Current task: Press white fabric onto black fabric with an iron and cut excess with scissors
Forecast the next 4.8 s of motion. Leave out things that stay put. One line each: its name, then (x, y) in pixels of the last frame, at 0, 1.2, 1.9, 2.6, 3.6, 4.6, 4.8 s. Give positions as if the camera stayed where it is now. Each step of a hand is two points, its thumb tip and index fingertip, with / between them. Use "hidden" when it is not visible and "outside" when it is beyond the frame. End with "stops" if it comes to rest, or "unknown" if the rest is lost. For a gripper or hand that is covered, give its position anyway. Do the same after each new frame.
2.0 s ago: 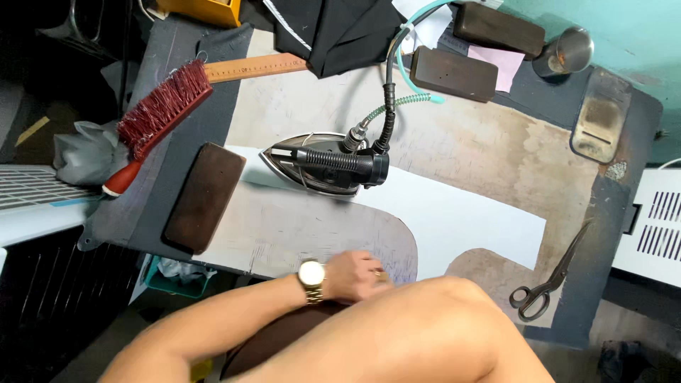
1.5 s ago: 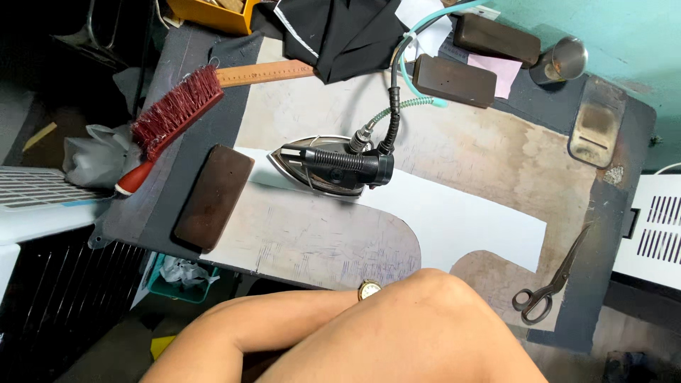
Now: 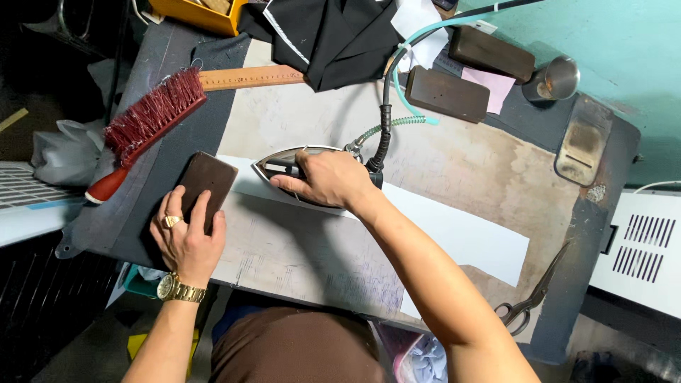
steam iron: (317, 176) (322, 163) (420, 159) (323, 187) (321, 186) (314, 199) (328, 205)
dark brown pressing block: (202, 194) (205, 180) (356, 164) (206, 167) (198, 160) (205, 183) (224, 190)
left hand: (217, 209)/(207, 192) (213, 215)/(190, 194) (337, 202)/(348, 184) (222, 208)/(205, 188) (217, 202)/(199, 186) (218, 205)/(199, 187) (220, 209)/(201, 189)
right hand: (272, 180)/(306, 176) (278, 178)/(312, 170) (401, 152)/(422, 175) (288, 211)/(316, 200) (287, 208)/(320, 201) (271, 218)/(304, 205) (275, 220)/(304, 206)

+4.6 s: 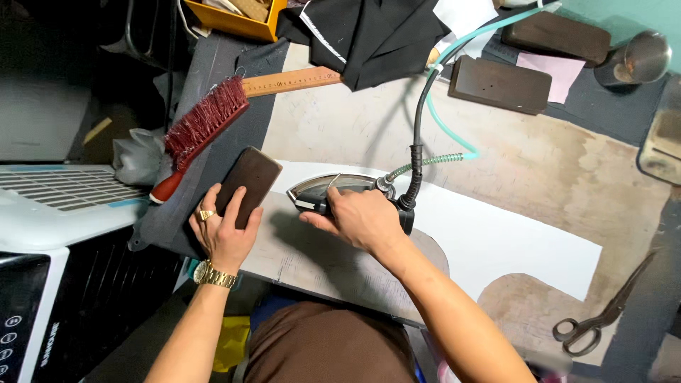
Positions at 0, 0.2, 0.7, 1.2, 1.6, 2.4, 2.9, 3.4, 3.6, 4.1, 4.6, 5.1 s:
steam iron: (349, 202) (356, 206) (354, 210) (360, 208) (359, 209) (357, 207) (348, 204) (343, 201) (343, 202) (355, 210) (406, 272) (414, 198)
dark brown pressing block: (245, 187) (249, 188) (253, 191) (251, 190) (252, 190) (262, 175) (257, 186) (255, 183) (255, 184) (263, 184) (362, 215) (296, 195)
left hand: (260, 205)/(243, 188) (263, 209)/(246, 190) (265, 210)/(249, 192) (264, 210)/(248, 191) (265, 210)/(247, 191) (274, 198)/(259, 177) (269, 205)/(251, 186) (268, 203)/(249, 185) (268, 202)/(250, 185) (262, 206)/(259, 184) (349, 232)/(361, 215) (302, 219)/(290, 201)
right hand: (308, 220)/(341, 206) (311, 222)/(341, 208) (314, 222)/(336, 209) (318, 223)/(338, 207) (318, 223)/(340, 208) (314, 223)/(341, 207) (308, 218)/(341, 205) (307, 213)/(342, 202) (307, 213)/(342, 203) (305, 228)/(342, 216) (381, 302)/(397, 287) (382, 219)/(408, 208)

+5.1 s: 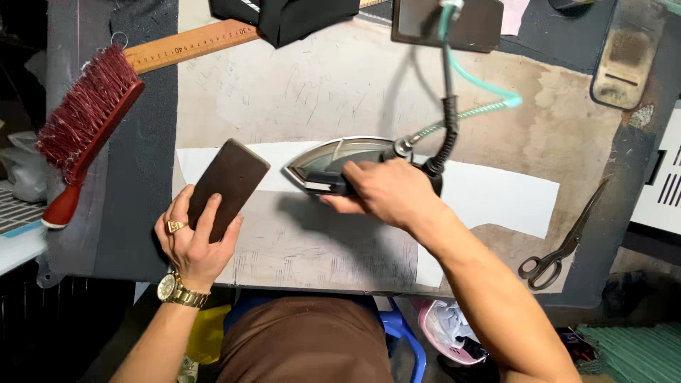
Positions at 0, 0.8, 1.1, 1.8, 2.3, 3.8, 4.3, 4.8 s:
steam iron: (362, 172) (372, 159) (373, 161) (375, 175) (378, 176) (381, 175) (380, 175) (377, 169)
dark brown pressing block: (226, 189) (224, 187) (270, 202) (213, 183) (241, 196) (230, 182) (232, 179) (248, 180)
left hand: (240, 215)/(220, 198) (244, 207)/(219, 194) (287, 224)/(267, 210) (244, 196)/(214, 191) (268, 209)/(242, 205) (256, 194)/(230, 190) (259, 195)/(232, 189) (271, 198)/(245, 187)
right hand: (329, 202)/(358, 184) (340, 179)/(372, 164) (340, 179)/(374, 164) (335, 173)/(373, 158) stops

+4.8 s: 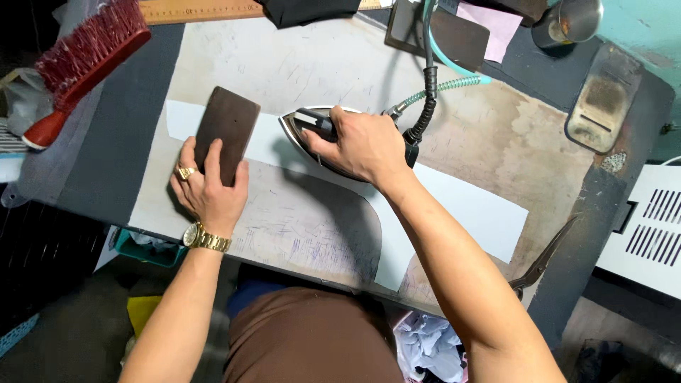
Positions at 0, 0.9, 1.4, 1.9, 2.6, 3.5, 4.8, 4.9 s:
steam iron: (346, 143) (350, 133) (430, 120) (392, 180) (324, 163) (335, 175) (326, 186) (326, 185)
dark brown pressing block: (225, 135) (210, 155) (352, 171) (245, 126) (202, 136) (203, 138) (196, 142) (195, 141)
left hand: (244, 159)/(221, 141) (227, 180)/(206, 160) (346, 190)/(355, 169) (250, 151)/(239, 129) (215, 161)/(191, 141) (214, 160)/(194, 142) (210, 166)/(186, 146) (209, 166)/(185, 146)
right hand: (305, 135)/(344, 134) (311, 137)/(346, 138) (404, 99)/(431, 119) (367, 180)/(400, 183) (282, 179)/(315, 169) (291, 188)/(331, 183) (286, 183)/(326, 186) (286, 184)/(325, 185)

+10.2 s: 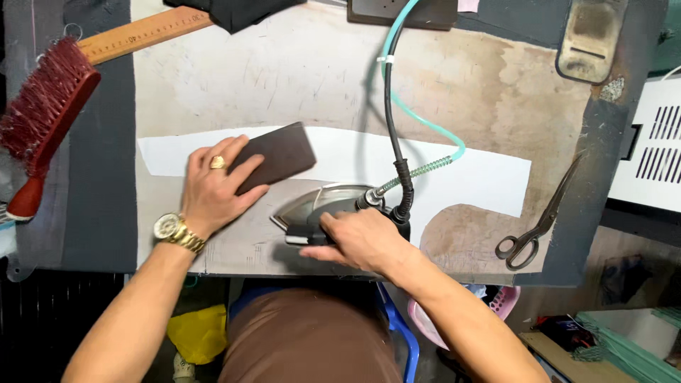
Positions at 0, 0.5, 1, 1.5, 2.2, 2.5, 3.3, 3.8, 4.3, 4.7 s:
steam iron: (340, 219) (424, 185) (393, 164) (397, 151) (392, 147) (392, 148) (394, 150) (395, 152) (388, 148) (388, 148)
dark brown pressing block: (266, 160) (309, 198) (260, 172) (261, 173) (205, 146) (175, 176) (306, 165) (306, 169) (307, 169) (314, 170)
left hand: (270, 183)/(260, 160) (309, 222)/(301, 210) (278, 194)/(254, 185) (279, 194)/(255, 185) (236, 163)/(209, 152) (212, 186)/(182, 179) (325, 185)/(306, 173) (326, 189)/(303, 170) (329, 188)/(304, 168) (335, 191)/(313, 169)
right hand: (306, 250)/(336, 231) (411, 202)/(433, 195) (370, 176)/(400, 168) (374, 161)/(405, 151) (373, 162)/(405, 154) (372, 161)/(406, 153) (376, 168)/(407, 158) (376, 168)/(408, 156) (434, 148)/(446, 136) (536, 228)/(543, 219)

